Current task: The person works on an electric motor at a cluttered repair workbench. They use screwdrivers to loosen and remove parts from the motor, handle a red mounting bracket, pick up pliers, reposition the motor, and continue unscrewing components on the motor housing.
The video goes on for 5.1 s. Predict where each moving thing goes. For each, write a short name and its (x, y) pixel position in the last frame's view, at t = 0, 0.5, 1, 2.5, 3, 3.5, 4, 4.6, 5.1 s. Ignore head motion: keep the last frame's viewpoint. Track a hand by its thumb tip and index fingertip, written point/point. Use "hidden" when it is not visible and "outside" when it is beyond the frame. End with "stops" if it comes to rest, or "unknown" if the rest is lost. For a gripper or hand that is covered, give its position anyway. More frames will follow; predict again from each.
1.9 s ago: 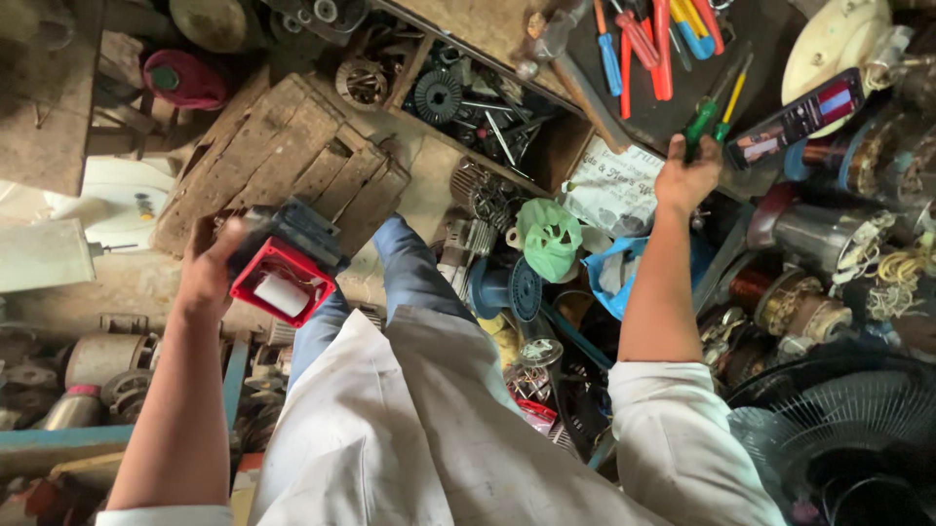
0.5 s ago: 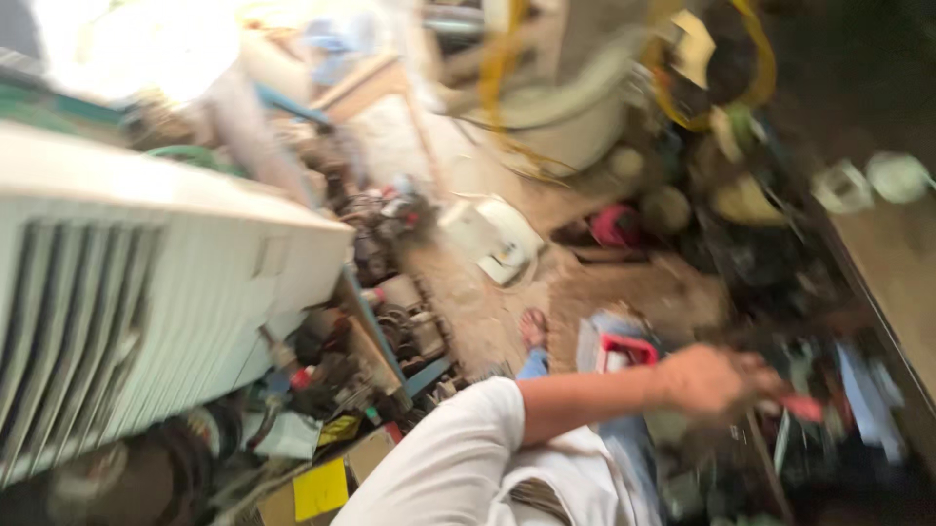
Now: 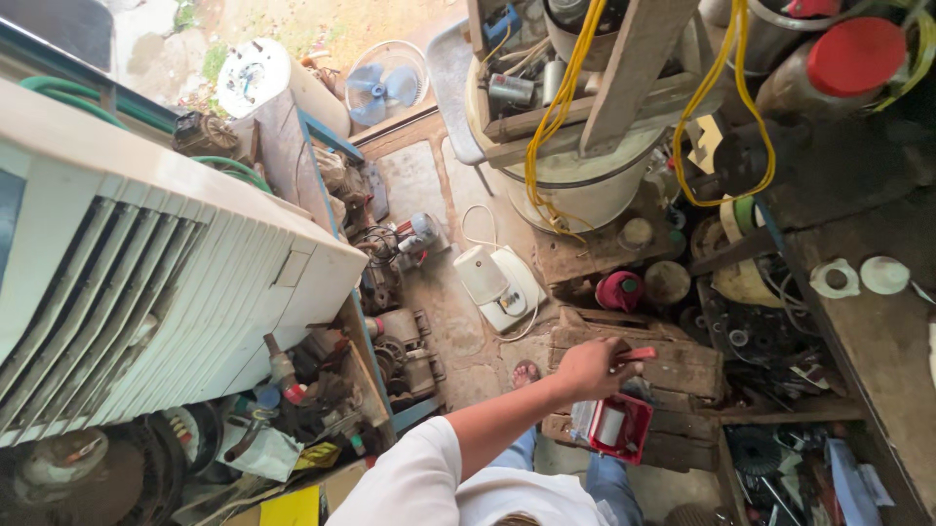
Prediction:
red-handled screwdriver: (626, 357) (760, 457) (742, 447) (763, 491) (759, 492) (757, 485) (745, 473) (749, 477) (750, 460)
large red-handled combination pliers: hidden hidden outside (746, 477) (759, 491) (831, 501) (815, 502) (779, 481) (846, 484)
left hand: (640, 370)/(628, 355) (756, 456)/(755, 435) (736, 426)/(732, 410) (730, 425)/(706, 439) (728, 428)/(710, 437) (729, 425)/(707, 436) (720, 419)/(702, 430) (715, 415)/(697, 422) (712, 407)/(694, 417)

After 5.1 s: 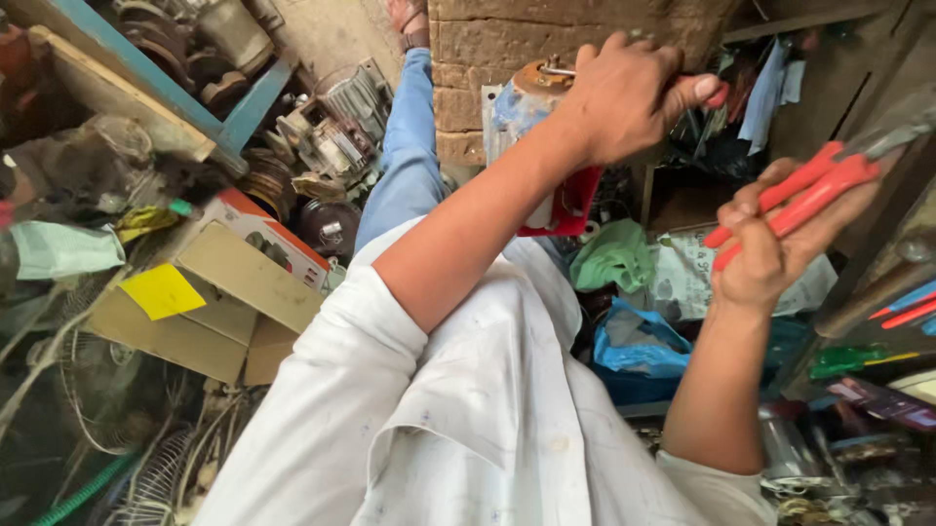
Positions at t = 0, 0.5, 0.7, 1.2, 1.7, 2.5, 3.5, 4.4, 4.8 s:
red-handled screwdriver: (693, 89) (700, 106) (689, 104) (700, 107) (697, 105) (705, 99) (445, 113) (581, 180) (578, 141)
large red-handled combination pliers: (834, 172) (873, 215) (712, 158) (876, 257) (881, 296) (862, 224) (726, 232) (591, 296) (573, 296)
left hand: (709, 88)/(666, 90) (715, 99)/(675, 95) (717, 97)/(674, 90) (723, 108)/(682, 104) (715, 105)/(674, 102) (725, 94)/(679, 100) (494, 133)/(471, 133) (543, 48)/(521, 65) (560, 29)/(539, 35)
right hand: (730, 220)/(850, 173) (747, 226)/(893, 198) (668, 228)/(761, 167) (815, 258)/(894, 237) (865, 283)/(870, 293) (803, 252)/outside (666, 286)/(682, 264) (542, 308)/(557, 305) (526, 307)/(542, 300)

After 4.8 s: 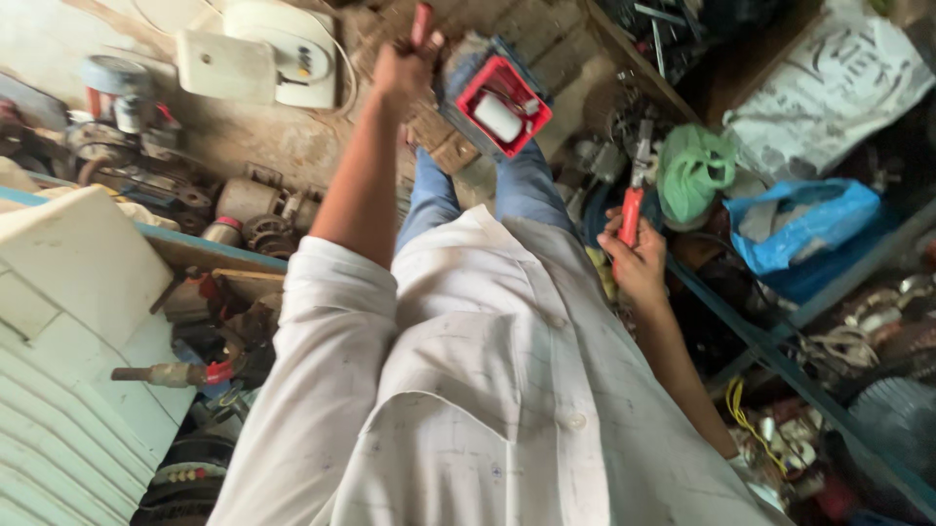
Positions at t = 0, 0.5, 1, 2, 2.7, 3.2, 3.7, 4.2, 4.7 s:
blue electric motor with red terminal box: (490, 94) (490, 94) (490, 94) (490, 94) (463, 65) (438, 51) (471, 91) (467, 102) (478, 104)
red-handled screwdriver: (421, 26) (354, 38) (434, 115) outside outside outside hidden hidden hidden
large red-handled combination pliers: (635, 197) (605, 74) outside outside outside outside (612, 102) (570, 73) (588, 52)
left hand: (449, 21)/(445, 40) outside/(415, 20) (485, 73)/(445, 72) outside/(412, 16) (472, 47)/(417, 73) (459, 63)/(413, 38) (525, 125)/(470, 75) (542, 145)/(500, 101) (544, 135)/(537, 113)
right hand: (601, 238)/(610, 222) (556, 116)/(567, 105) (571, 50)/(582, 32) outside outside outside (616, 165)/(592, 119) (586, 116)/(551, 85) (589, 78)/(579, 81)

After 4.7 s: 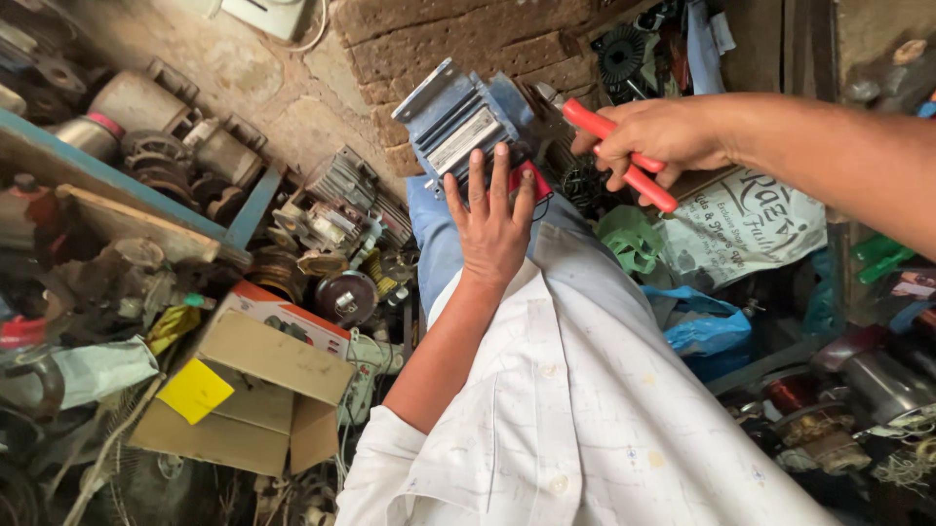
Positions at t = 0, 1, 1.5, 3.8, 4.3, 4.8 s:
blue electric motor with red terminal box: (468, 131) (454, 94) (493, 88) hidden (441, 85) (441, 85)
large red-handled combination pliers: (600, 131) (558, 154) (580, 147) (542, 160) (615, 172) outside
left hand: (524, 191)/(526, 167) (467, 199)/(481, 136) (458, 127)/(470, 42) unknown
right hand: (594, 161)/(578, 153) (568, 194)/(538, 166) (558, 203)/(558, 182) (519, 177)/(523, 153) (581, 220)/(589, 195) (909, 87)/(935, 76)

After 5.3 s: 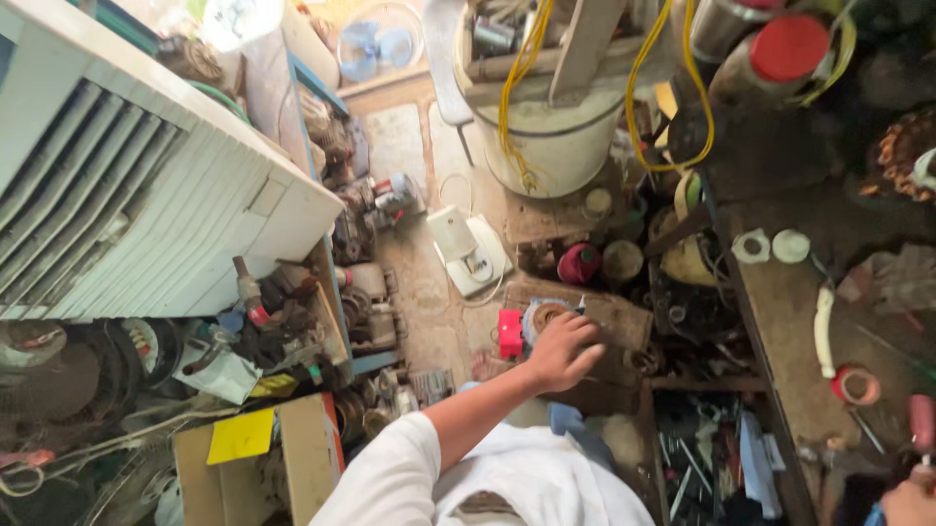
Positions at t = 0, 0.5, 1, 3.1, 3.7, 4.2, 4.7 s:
red-handled screwdriver: (921, 424) (652, 371) (618, 377) hidden (599, 328) (606, 352) (642, 395)
large red-handled combination pliers: (821, 504) (734, 480) (660, 460) (688, 406) (663, 418) (633, 399) (653, 414)
left hand: (602, 353)/(598, 338) (672, 391)/(672, 388) (646, 405)/(647, 387) unknown
right hand: (894, 439)/(895, 462) (626, 432)/(634, 418) (634, 477)/(642, 475) (636, 445)/(711, 420) (639, 450)/(699, 424) (598, 420)/(652, 395) (636, 437)/(652, 416)

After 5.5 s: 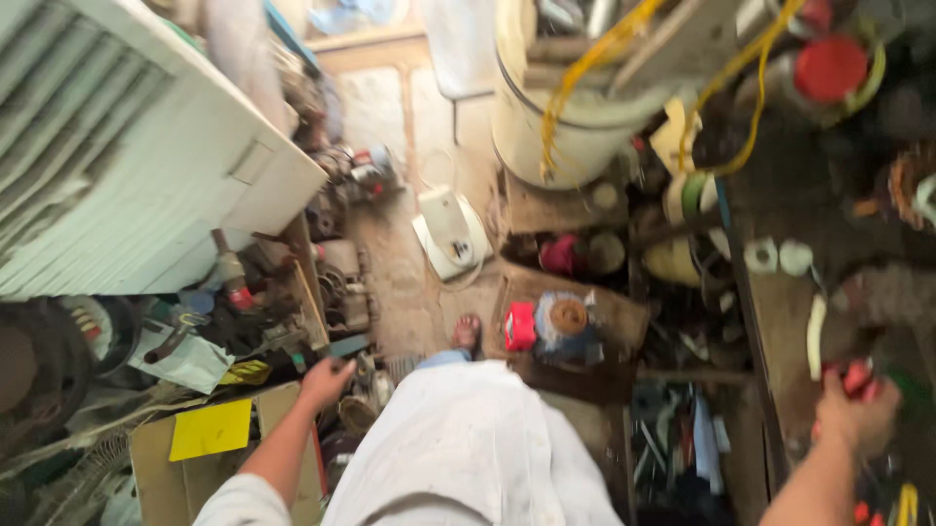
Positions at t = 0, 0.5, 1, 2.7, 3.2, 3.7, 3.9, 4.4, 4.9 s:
red-handled screwdriver: (854, 380) (817, 388) stops
large red-handled combination pliers: (866, 392) (827, 375) (827, 375) (827, 375) (827, 375) (827, 375) (827, 375) hidden hidden
left hand: (364, 358)/(348, 360) (380, 314)/(364, 309) (364, 205)/(363, 208) (420, 290)/(421, 297) (409, 265)/(410, 273) (383, 264)/(381, 272) (351, 244)/(353, 252) (381, 255)/(380, 262) (452, 308)/(451, 304)

